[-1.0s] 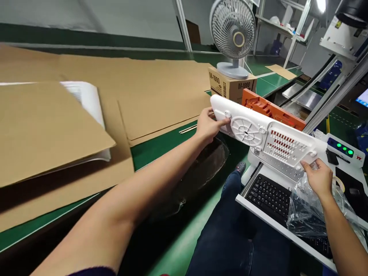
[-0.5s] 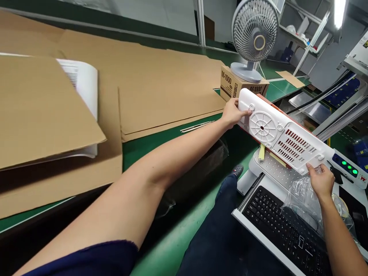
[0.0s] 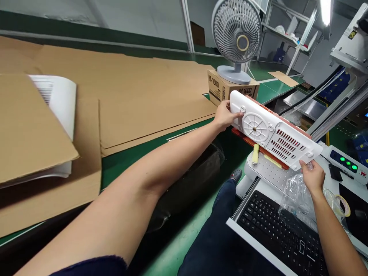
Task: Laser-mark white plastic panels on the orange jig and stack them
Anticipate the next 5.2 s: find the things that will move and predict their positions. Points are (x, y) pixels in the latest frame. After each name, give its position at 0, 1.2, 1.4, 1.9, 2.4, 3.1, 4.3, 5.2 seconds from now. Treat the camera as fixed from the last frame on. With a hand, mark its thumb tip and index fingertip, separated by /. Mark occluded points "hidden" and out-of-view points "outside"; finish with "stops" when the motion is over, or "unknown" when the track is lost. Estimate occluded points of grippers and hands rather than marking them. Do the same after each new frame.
clear plastic wrap: (305, 203) (327, 235) outside outside outside outside outside outside
left hand: (244, 115)/(235, 104) (247, 135)/(239, 127) (260, 188)/(260, 184) outside/(302, 253) outside outside outside outside/(283, 263)
right hand: (301, 160)/(304, 166) (326, 182)/(324, 179) outside outside outside outside/(313, 269) unknown

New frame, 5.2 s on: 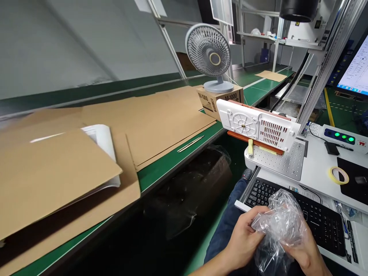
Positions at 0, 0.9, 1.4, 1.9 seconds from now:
clear plastic wrap: (280, 226) (306, 228) (297, 175) (286, 162)
left hand: (271, 225)/(273, 217) (246, 186)/(248, 175) (228, 118)/(211, 107) (232, 120)/(224, 113)
right hand: (282, 238)/(285, 205) (331, 192)/(314, 194) (288, 148)/(299, 142) (281, 140)/(288, 140)

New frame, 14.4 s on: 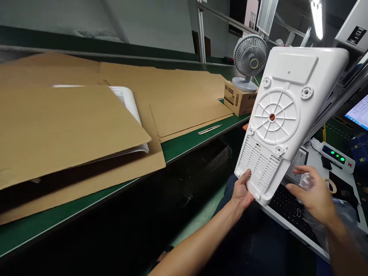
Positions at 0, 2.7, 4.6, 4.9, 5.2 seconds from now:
white plastic vented panel: (279, 123) (295, 204) (273, 134) (271, 129) (274, 128)
clear plastic wrap: (336, 222) hidden (310, 201) (302, 187) (300, 181)
left hand: (251, 169)/(255, 161) (232, 173)/(225, 169) (246, 121)/(240, 112) (247, 118)/(241, 111) (250, 117)/(245, 110)
right hand: (281, 183)/(289, 171) (346, 227)/(348, 210) (297, 152)/(300, 156) (293, 147)/(297, 152) (294, 147)/(298, 152)

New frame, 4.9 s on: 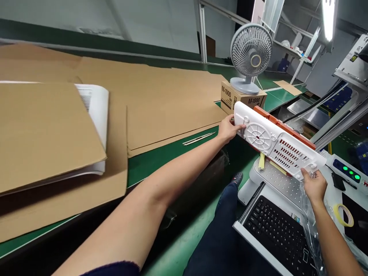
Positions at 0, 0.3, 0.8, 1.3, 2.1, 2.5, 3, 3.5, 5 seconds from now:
white plastic vented panel: (276, 142) (280, 141) (277, 140) (279, 141) (282, 147) stops
clear plastic wrap: (315, 226) (312, 214) (310, 208) (321, 246) outside outside outside outside outside
left hand: (246, 127)/(240, 118) (250, 125)/(245, 117) (249, 127)/(242, 120) (249, 130)/(238, 121) (292, 261)/(292, 242) outside/(311, 262) outside unknown
right hand: (303, 167)/(307, 171) (303, 166)/(308, 170) (302, 165)/(308, 168) (307, 170)/(315, 165) outside outside outside outside (308, 274)/(312, 258)

